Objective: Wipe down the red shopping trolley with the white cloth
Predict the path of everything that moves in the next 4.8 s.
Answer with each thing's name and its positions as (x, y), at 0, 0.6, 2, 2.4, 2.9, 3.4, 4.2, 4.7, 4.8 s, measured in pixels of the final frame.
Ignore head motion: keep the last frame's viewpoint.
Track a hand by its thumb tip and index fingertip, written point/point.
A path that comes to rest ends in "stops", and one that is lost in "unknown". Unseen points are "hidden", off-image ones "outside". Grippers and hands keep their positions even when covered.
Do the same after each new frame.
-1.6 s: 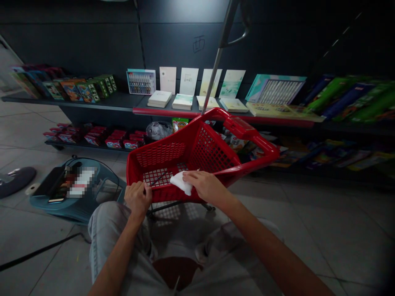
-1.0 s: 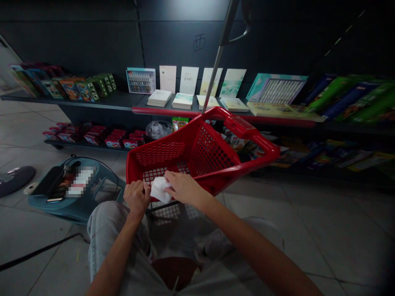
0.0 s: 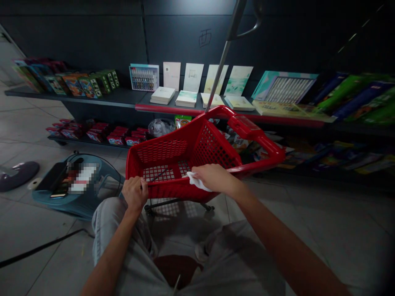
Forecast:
red shopping trolley: (194, 156) (194, 156) (186, 158) (184, 157) (188, 157) (184, 157) (178, 158) (173, 159) (172, 159)
white cloth: (198, 181) (173, 184) (185, 176) (178, 176) (203, 172) (188, 175) (185, 176) (199, 171) (204, 173)
left hand: (142, 180)/(144, 188) (140, 179)/(144, 183) (137, 178)/(140, 182) (132, 177)/(137, 180) (132, 174)/(137, 175) (169, 176)/(171, 176) (155, 172)/(157, 178) (152, 170)/(151, 178) (151, 169)/(150, 177)
right hand: (196, 175)/(196, 177) (167, 178)/(168, 182) (183, 171)/(188, 175) (180, 174)/(181, 175) (205, 165)/(209, 170) (189, 169)/(192, 172) (191, 173)/(190, 174) (204, 165)/(201, 168) (212, 166)/(207, 168)

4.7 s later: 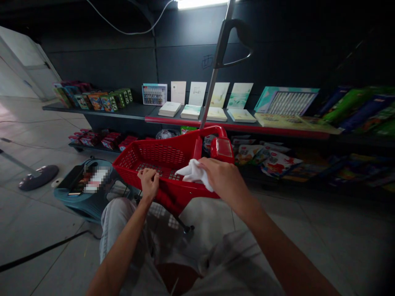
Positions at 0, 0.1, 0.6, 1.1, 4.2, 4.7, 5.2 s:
red shopping trolley: (176, 164) (175, 164) (180, 164) (191, 160) (172, 166) (170, 166) (170, 162)
white cloth: (196, 173) (201, 175) (208, 179) (196, 184) hidden hidden hidden
left hand: (157, 173)/(155, 180) (156, 172)/(155, 179) (150, 165)/(148, 170) (169, 184)/(174, 192) (163, 181)/(166, 176) stops
right hand: (200, 168)/(199, 171) (207, 169)/(204, 172) (220, 175)/(210, 174) (203, 182)/(195, 184) unknown

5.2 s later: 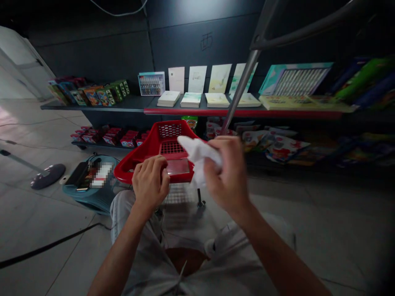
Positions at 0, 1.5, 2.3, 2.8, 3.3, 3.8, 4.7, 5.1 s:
red shopping trolley: (172, 152) (164, 150) (162, 150) (163, 147) (159, 154) (175, 155) (190, 175) (188, 172)
white cloth: hidden (172, 160) (179, 168) (180, 172) (185, 145) (168, 167) (143, 146) (162, 72)
left hand: (164, 170)/(167, 164) (149, 168)/(151, 164) (139, 165)/(145, 161) (157, 172)/(162, 173) (144, 174)/(149, 180) (137, 167)/(147, 167) (78, 42)/(32, 31) (87, 51)/(46, 46)

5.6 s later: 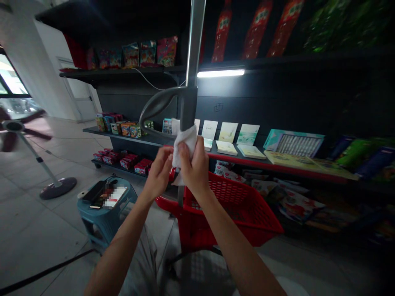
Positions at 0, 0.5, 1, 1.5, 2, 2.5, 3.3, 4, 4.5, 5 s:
red shopping trolley: (213, 208) (207, 206) (203, 208) (200, 205) (208, 210) (212, 201) (198, 190) (194, 186) (196, 186) (192, 185)
white cloth: (185, 142) (168, 93) (151, 119) (149, 98) (167, 167) (209, 203) (225, 206) (197, 193) (194, 189) (214, 202)
left hand: (173, 158)/(175, 155) (175, 182)/(174, 200) (140, 124)/(146, 122) (139, 118)/(147, 123) (136, 117)/(146, 120) (202, 196)/(206, 194) (186, 182)/(181, 186) (182, 178)/(178, 183) (184, 177)/(181, 182) (180, 174)/(177, 180)
right hand: (183, 143)/(184, 139) (145, 93)/(139, 85) (151, 138)/(130, 124) (143, 111)/(129, 103) (177, 175)/(163, 172) (216, 209)/(210, 201) (232, 211)/(225, 206) (203, 201)/(199, 196) (199, 196)/(198, 193) (218, 209)/(216, 204)

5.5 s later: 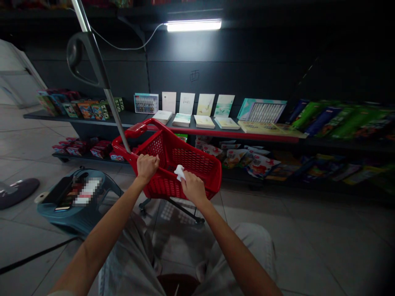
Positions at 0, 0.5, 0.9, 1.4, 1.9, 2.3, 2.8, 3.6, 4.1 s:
red shopping trolley: (172, 164) (172, 167) (168, 167) (165, 167) (168, 170) (172, 170) (177, 172) stops
white cloth: (180, 173) (204, 185) (194, 189) (185, 197) (185, 205) (170, 209) (174, 204) (179, 222) (192, 217)
left hand: (158, 156)/(156, 163) (156, 157)/(154, 164) (170, 175)/(147, 167) (164, 180)/(144, 170) (157, 180)/(144, 165) (152, 176)/(145, 160) (162, 200)/(158, 182) (158, 199)/(156, 180) (155, 198)/(154, 179)
right hand: (184, 179)/(184, 175) (206, 189)/(205, 189) (198, 192)/(197, 191) (189, 202)/(187, 202) (186, 206)/(186, 207) (171, 210)/(172, 210) (176, 207)/(173, 201) (164, 213)/(163, 209) (187, 211)/(182, 212)

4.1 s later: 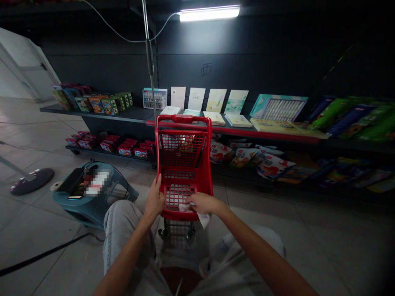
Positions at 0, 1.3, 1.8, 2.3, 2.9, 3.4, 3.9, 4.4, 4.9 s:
white cloth: (197, 214) (191, 214) (170, 208) (163, 205) (168, 193) (164, 192) (160, 165) (159, 172) (158, 163)
left hand: (161, 193)/(161, 174) (157, 191)/(158, 172) (157, 193)/(156, 173) (157, 166)/(156, 155) (158, 169)/(158, 161) (158, 170)/(158, 160) (157, 171)/(157, 161) stops
right hand: (193, 208)/(187, 209) (185, 207)/(182, 206) (168, 210)/(162, 204) (164, 204)/(161, 199) (158, 176)/(157, 172) (157, 184)/(159, 182) (154, 161)/(153, 166) (154, 176)/(154, 175) (155, 161)/(155, 161)

